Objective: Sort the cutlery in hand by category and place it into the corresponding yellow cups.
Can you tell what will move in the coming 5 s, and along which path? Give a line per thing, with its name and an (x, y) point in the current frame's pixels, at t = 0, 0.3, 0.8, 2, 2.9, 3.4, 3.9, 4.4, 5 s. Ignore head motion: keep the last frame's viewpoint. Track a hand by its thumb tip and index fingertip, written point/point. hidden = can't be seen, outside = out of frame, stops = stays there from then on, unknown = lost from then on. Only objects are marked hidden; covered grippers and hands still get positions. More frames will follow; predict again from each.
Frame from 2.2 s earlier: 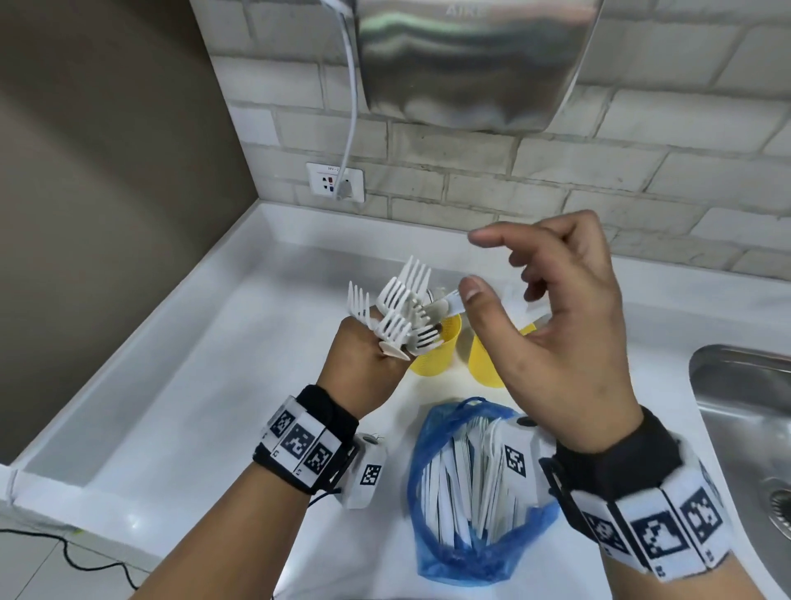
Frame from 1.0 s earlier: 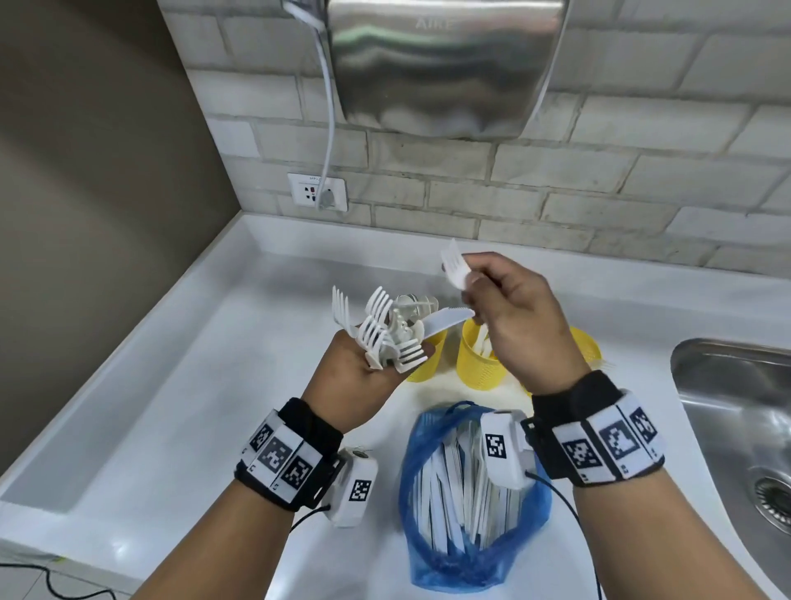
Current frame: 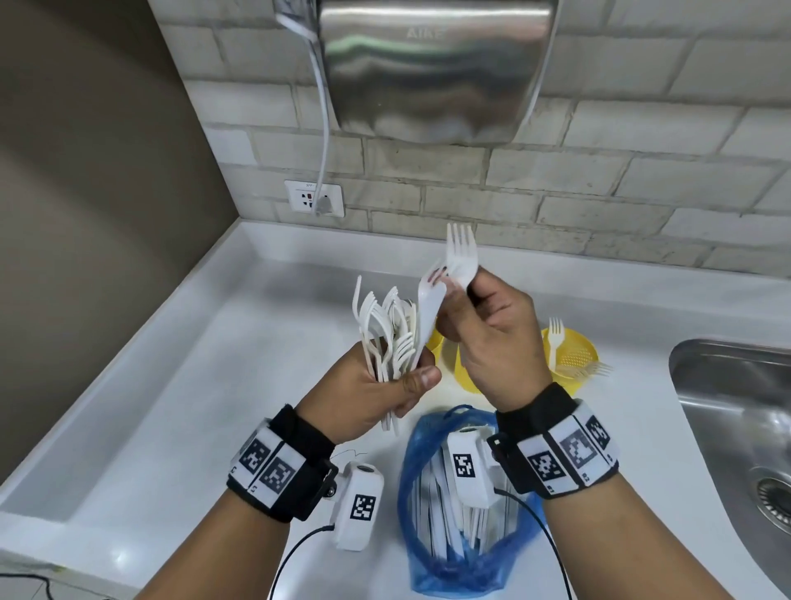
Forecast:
bunch of white plastic cutlery with knives: (391, 346) (396, 347) (395, 345) (379, 329) (358, 324) (370, 333) (377, 327) (380, 313) (373, 314)
bunch of white plastic forks: (461, 272) (442, 291) (521, 262) (462, 310) (467, 277) (472, 302) (483, 284) (488, 305) (582, 275)
left hand: (435, 364)/(417, 386) (443, 370)/(426, 383) (433, 361)/(433, 373) (419, 336)/(424, 347) (413, 340)/(393, 360) (420, 347)/(415, 323) (423, 344)/(419, 344) (413, 332)/(417, 332) (410, 335)/(395, 344)
right hand: (440, 277)/(427, 293) (429, 289)/(406, 302) (542, 230)/(498, 265) (459, 289)/(444, 335) (423, 302)/(419, 297) (423, 325)/(405, 305) (437, 302)/(417, 308) (422, 320)/(435, 327) (526, 278)/(532, 294)

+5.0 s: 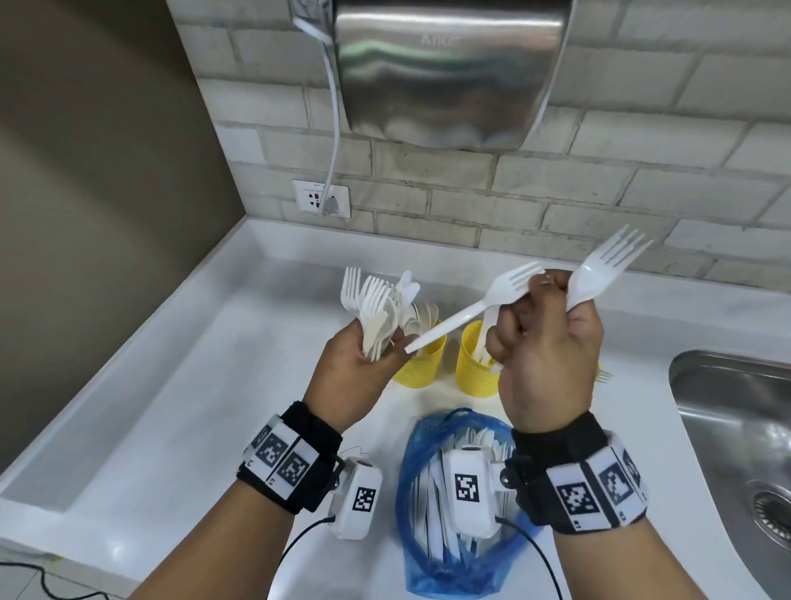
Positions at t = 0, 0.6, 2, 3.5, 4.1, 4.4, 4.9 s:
bunch of white plastic cutlery with knives: (378, 314) (396, 316) (390, 314) (381, 307) (404, 313) (398, 306) (413, 322)
bunch of white plastic forks: (587, 282) (544, 279) (467, 276) (633, 251) (468, 283) (651, 232) (548, 277)
left hand: (414, 336)/(400, 345) (426, 334)/(413, 343) (378, 332)/(374, 322) (388, 321)/(380, 295) (403, 336)/(408, 297) (404, 320)/(397, 305) (436, 345)/(430, 357)
right hand: (531, 283)/(537, 299) (491, 292)/(502, 300) (426, 299)/(418, 300) (606, 226)/(595, 231) (436, 305)/(446, 336) (571, 230)/(560, 230) (496, 279)/(488, 284)

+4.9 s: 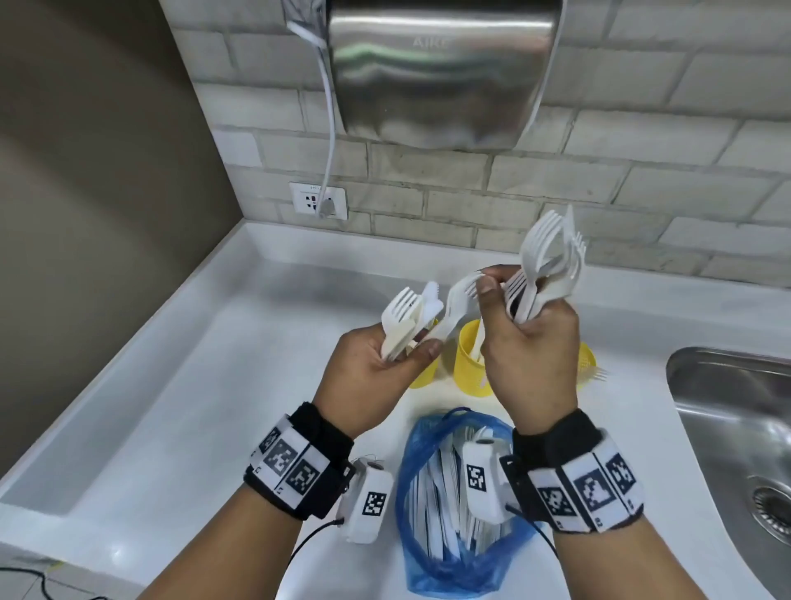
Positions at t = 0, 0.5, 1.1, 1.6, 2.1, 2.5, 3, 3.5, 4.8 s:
bunch of white plastic cutlery with knives: (409, 322) (410, 315) (408, 338) (409, 334) (436, 343) (396, 355) (421, 385) (423, 383) (482, 285)
bunch of white plastic forks: (541, 275) (543, 277) (497, 282) (524, 316) (527, 325) (558, 299) (493, 317) (494, 321) (482, 338)
left hand: (432, 344)/(426, 356) (424, 332)/(427, 324) (382, 351)/(393, 322) (415, 340)/(409, 313) (451, 361)/(467, 382) (419, 326)/(446, 346) (460, 343)/(462, 354) (449, 335)/(478, 334) (492, 296)/(470, 319)
right hand: (490, 278)/(483, 282) (513, 260)/(492, 302) (458, 316)/(459, 326) (467, 328)/(482, 345) (467, 322)/(466, 341) (503, 282)/(485, 332) (438, 309)/(442, 341) (430, 330)/(452, 325) (432, 349)/(456, 370)

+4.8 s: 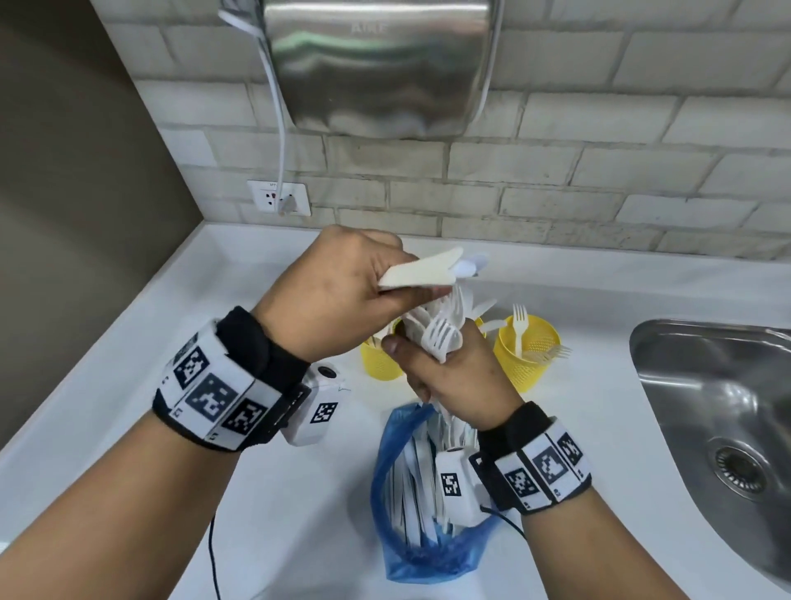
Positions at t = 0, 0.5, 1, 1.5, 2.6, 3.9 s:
bunch of white plastic cutlery with knives: (423, 271) (398, 361) (427, 361) (442, 272) (455, 317) (455, 317)
bunch of white plastic forks: (439, 324) (488, 307) (531, 293) (664, 274) (602, 276) (570, 306)
left hand: (440, 282)/(416, 306) (432, 324)/(460, 328) (464, 332)/(481, 345) (461, 265)/(465, 261) (522, 352)/(527, 334) (500, 368)/(510, 376)
right hand: (390, 339)/(416, 358) (417, 293)/(453, 300) (477, 286)/(486, 301) (625, 259)/(632, 284) (564, 268)/(582, 286) (540, 298)/(535, 317)

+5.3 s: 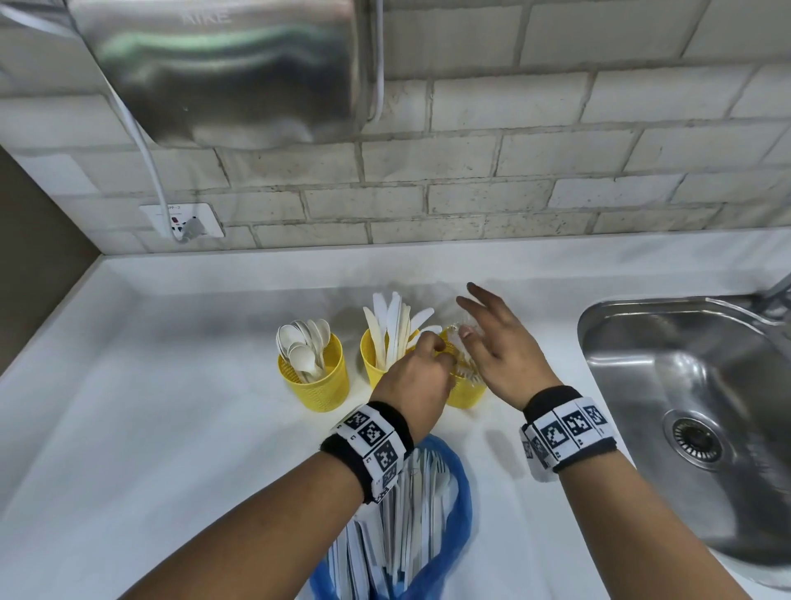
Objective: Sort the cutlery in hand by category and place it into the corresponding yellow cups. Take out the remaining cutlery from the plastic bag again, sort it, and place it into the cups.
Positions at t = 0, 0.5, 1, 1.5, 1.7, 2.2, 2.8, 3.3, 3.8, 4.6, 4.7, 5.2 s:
large bunch of mixed white plastic cutlery: (391, 522) (391, 522) (391, 522) (391, 522) (391, 522) (391, 522) (374, 502) (381, 494) (382, 481) (383, 485) (382, 487) (378, 496)
left hand: (446, 375)/(445, 368) (403, 369)/(399, 349) (387, 381)/(392, 376) (390, 381)/(397, 370) (377, 390)/(378, 373) (371, 564)/(361, 574) (361, 518)/(340, 525) (370, 504)/(353, 510) (377, 494)/(358, 493) (378, 495)/(365, 479) (381, 496)/(366, 481) (380, 504)/(350, 476)
right hand: (464, 328)/(459, 301) (485, 366)/(493, 300) (452, 379)/(494, 308) (460, 379)/(494, 307) (476, 388)/(507, 317) (401, 523)/(399, 532) (385, 504)/(404, 498) (391, 504)/(402, 504) (399, 491)/(408, 491) (397, 503)/(408, 493) (395, 504)/(406, 500) (401, 503)/(411, 500)

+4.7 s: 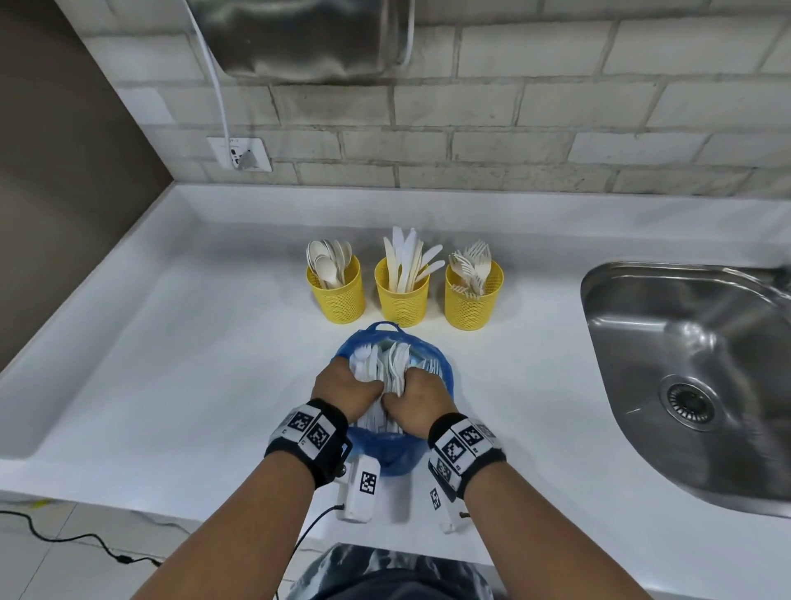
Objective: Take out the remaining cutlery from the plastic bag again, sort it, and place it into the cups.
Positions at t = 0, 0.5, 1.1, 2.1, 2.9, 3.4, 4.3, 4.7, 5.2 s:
large bunch of mixed white plastic cutlery: (379, 377) (375, 382) (371, 385) (360, 386) (364, 366) (378, 326) (405, 306) (393, 312) (318, 286)
left hand: (378, 385)/(368, 375) (376, 389)/(356, 369) (385, 392)/(364, 370) (374, 385)/(365, 385) (390, 361)/(387, 356) (412, 317)/(400, 288) (443, 328)/(440, 303) (433, 329)/(426, 293) (357, 305)/(355, 284)
right hand: (388, 391)/(399, 393) (393, 390)/(401, 389) (409, 389)/(391, 387) (390, 393)/(406, 403) (406, 377)/(395, 372) (387, 387)/(370, 345) (379, 364)/(361, 324) (385, 348)/(370, 320) (401, 314)/(378, 273)

